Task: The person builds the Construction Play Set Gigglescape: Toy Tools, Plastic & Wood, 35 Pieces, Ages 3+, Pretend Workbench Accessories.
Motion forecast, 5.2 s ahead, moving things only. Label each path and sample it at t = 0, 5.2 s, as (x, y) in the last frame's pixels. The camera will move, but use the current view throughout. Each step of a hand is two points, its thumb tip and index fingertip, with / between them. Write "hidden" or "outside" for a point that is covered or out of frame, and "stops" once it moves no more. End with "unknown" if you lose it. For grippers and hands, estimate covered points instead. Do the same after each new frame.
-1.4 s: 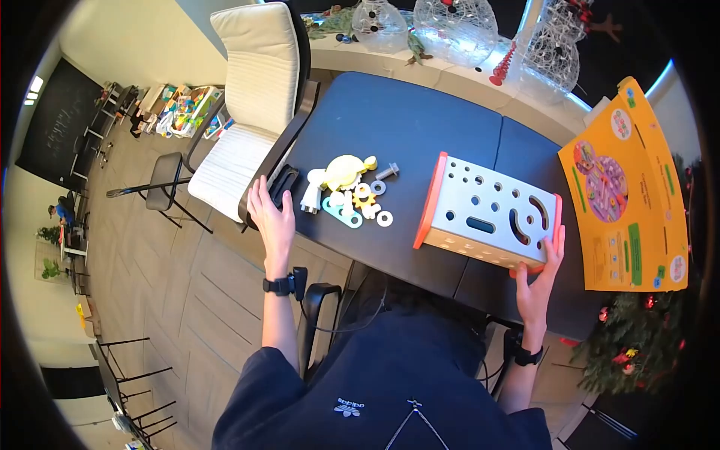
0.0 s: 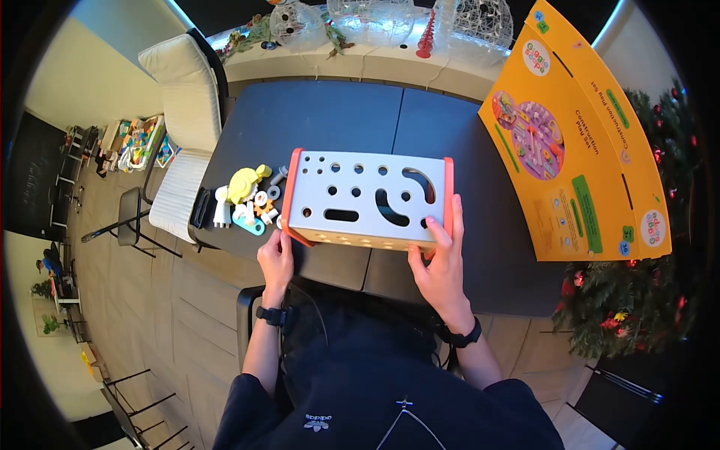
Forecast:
left hand: (285, 230)/(285, 242) (111, 427)/(125, 404)

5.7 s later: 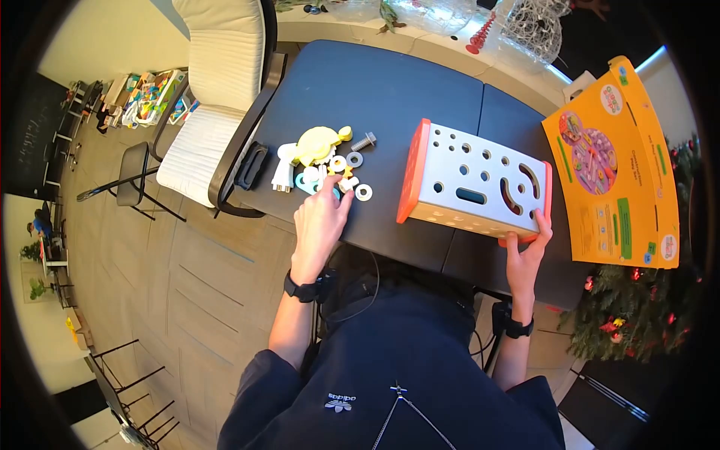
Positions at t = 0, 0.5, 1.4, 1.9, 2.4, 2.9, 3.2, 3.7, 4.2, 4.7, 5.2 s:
wooden toy toolbox with orange ends: (476, 183) (475, 180) (478, 182) (479, 185) (474, 200) stops
white toy bolt: (348, 183) (371, 157) (413, 141) (406, 153) (399, 166) (392, 177) hidden hidden hidden hidden hidden
white toy nut: (363, 192) (363, 192) (363, 192) (363, 192) (363, 192) (363, 192) (371, 202) (386, 259) (420, 241) (417, 190) (409, 176)
left hand: (349, 193)/(338, 182) (371, 167)/(361, 150) (410, 147)/(405, 122) (392, 173)/(391, 162) (392, 182)/(399, 177) (370, 203)/(363, 188) (371, 207)/(367, 197) (386, 261)/(385, 242) (389, 259)/(387, 242) (420, 148)/(407, 126) (419, 153)/(409, 128)
right hand: (513, 233)/(537, 210) (512, 235)/(536, 211) (504, 238)/(507, 230) (536, 235)/(531, 221) (530, 231)/(529, 218) (503, 273)/(512, 261) (474, 287)/(478, 283) (403, 274)/(406, 267) (419, 251)/(423, 239) (418, 200)/(423, 187) (412, 183)/(418, 168)

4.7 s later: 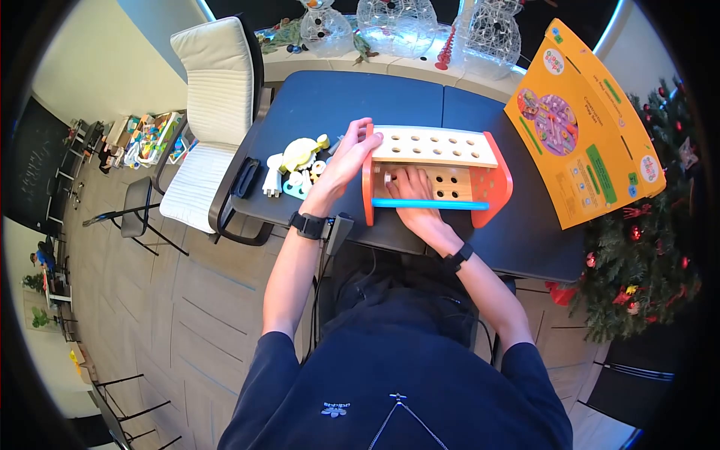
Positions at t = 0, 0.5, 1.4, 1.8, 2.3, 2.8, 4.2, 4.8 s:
right hand: (391, 187)/(394, 174) (384, 173)/(388, 160) (382, 172)/(387, 167) (382, 173)/(386, 169) (386, 165)/(387, 164) (384, 172)/(389, 172) (381, 173)/(388, 174) (382, 169)/(385, 162)

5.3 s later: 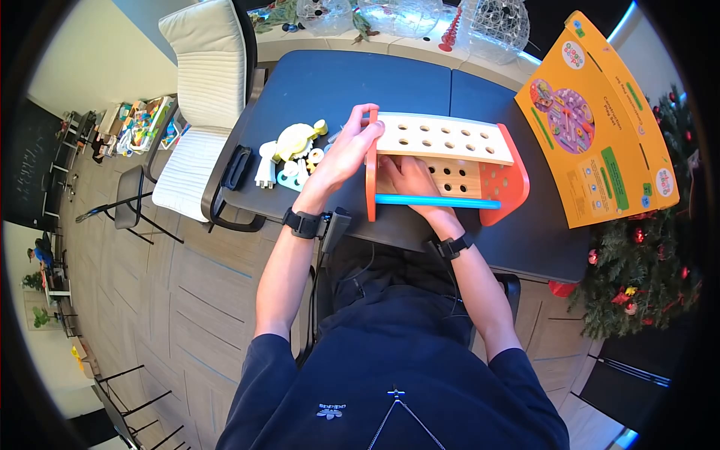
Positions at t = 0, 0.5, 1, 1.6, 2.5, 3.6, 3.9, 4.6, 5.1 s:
white toy bolt: (302, 171) (302, 171) (302, 171) (302, 171) (302, 171) (302, 171) (302, 171) (303, 168) (321, 184)
right hand: (387, 161)/(390, 155) (387, 163)/(388, 158) (385, 163)/(386, 156) (387, 165)/(387, 157) (383, 160)/(385, 159) (522, 197)/(532, 170) (494, 207)/(500, 188) (482, 229)/(488, 217) (432, 243)/(432, 228)

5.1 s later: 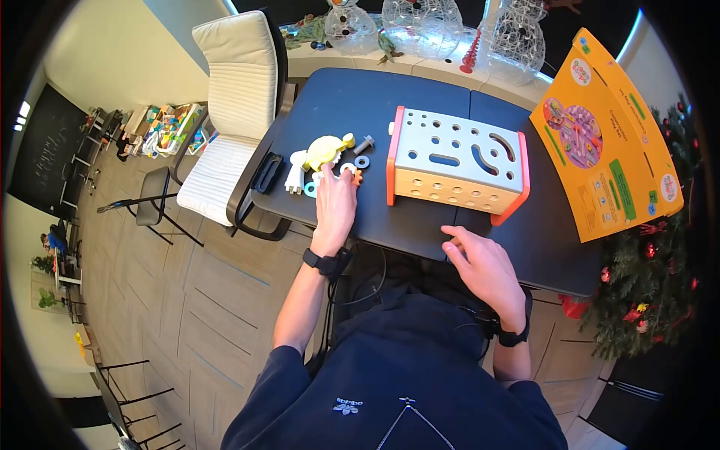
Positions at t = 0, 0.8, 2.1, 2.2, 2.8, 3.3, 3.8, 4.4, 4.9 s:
orange toy gear: (354, 177) (393, 207) (438, 205) (438, 205) (439, 193) (440, 188) (438, 187) stops
white toy bolt: (348, 191) (381, 220) (438, 197) (438, 197) (440, 194) (440, 192) stops
left hand: (353, 186)/(349, 174) (388, 229)/(389, 214) (437, 215)/(437, 161) (437, 214)/(436, 158) (436, 204)/(432, 162) (436, 199)/(430, 161) (438, 195)/(428, 161) (440, 193)/(433, 157) (411, 156)/(415, 138)
right hand: (448, 246)/(449, 233) (396, 212)/(383, 208) (442, 212)/(435, 199) (442, 214)/(438, 201) (447, 204)/(446, 186) (447, 199)/(447, 183) (448, 197)/(448, 181) (448, 195)/(448, 178) (478, 197)/(477, 184)

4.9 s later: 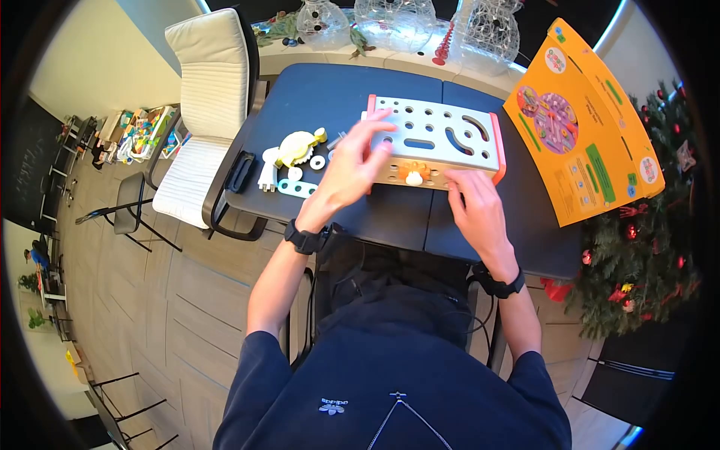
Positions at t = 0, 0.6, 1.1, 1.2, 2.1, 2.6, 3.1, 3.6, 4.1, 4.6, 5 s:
wooden toy toolbox with orange ends: (433, 141) (434, 144) (436, 147) (436, 147) (433, 142) (435, 140) (419, 175) (424, 199) stops
white toy bolt: (364, 116) (364, 116) (364, 116) (364, 116) (364, 116) (383, 109) (400, 103) (410, 136) (410, 153) stops
white toy nut: hidden hidden hidden hidden hidden hidden (401, 103) (410, 135) (409, 150) stops
orange toy gear: (414, 172) (414, 172) (414, 172) (414, 172) (414, 172) (411, 166) (473, 144) (472, 183) hidden hidden hidden
white toy bolt: (414, 178) (414, 178) (414, 178) (414, 178) (414, 178) (409, 170) (470, 144) (462, 181) (450, 189) stops
gray toy bolt: (336, 141) (396, 164) (455, 192) (459, 191) (453, 176) (450, 177) (459, 194) (448, 219) (442, 223) stops
gray toy nut: (332, 155) (332, 155) (332, 155) (332, 155) (332, 155) (332, 155) (332, 155) (332, 155) (332, 155) (353, 152) (417, 208)
left hand: (383, 146)/(387, 129) (349, 128)/(340, 121) (449, 209)/(452, 193) (453, 208)/(456, 193) (441, 206)/(436, 196) (404, 219)/(411, 214) (400, 199)/(397, 176) (391, 213)/(388, 180) (362, 177)/(355, 171) (354, 161)/(346, 148) (409, 218)/(412, 202)
right hand: (453, 184)/(451, 172) (466, 183)/(471, 151) (479, 184)/(477, 151) (478, 183)/(476, 151) (454, 183)/(469, 150) (447, 185)/(471, 158) (483, 185)/(455, 189) (462, 219)/(457, 203) (452, 228)/(445, 212) stops

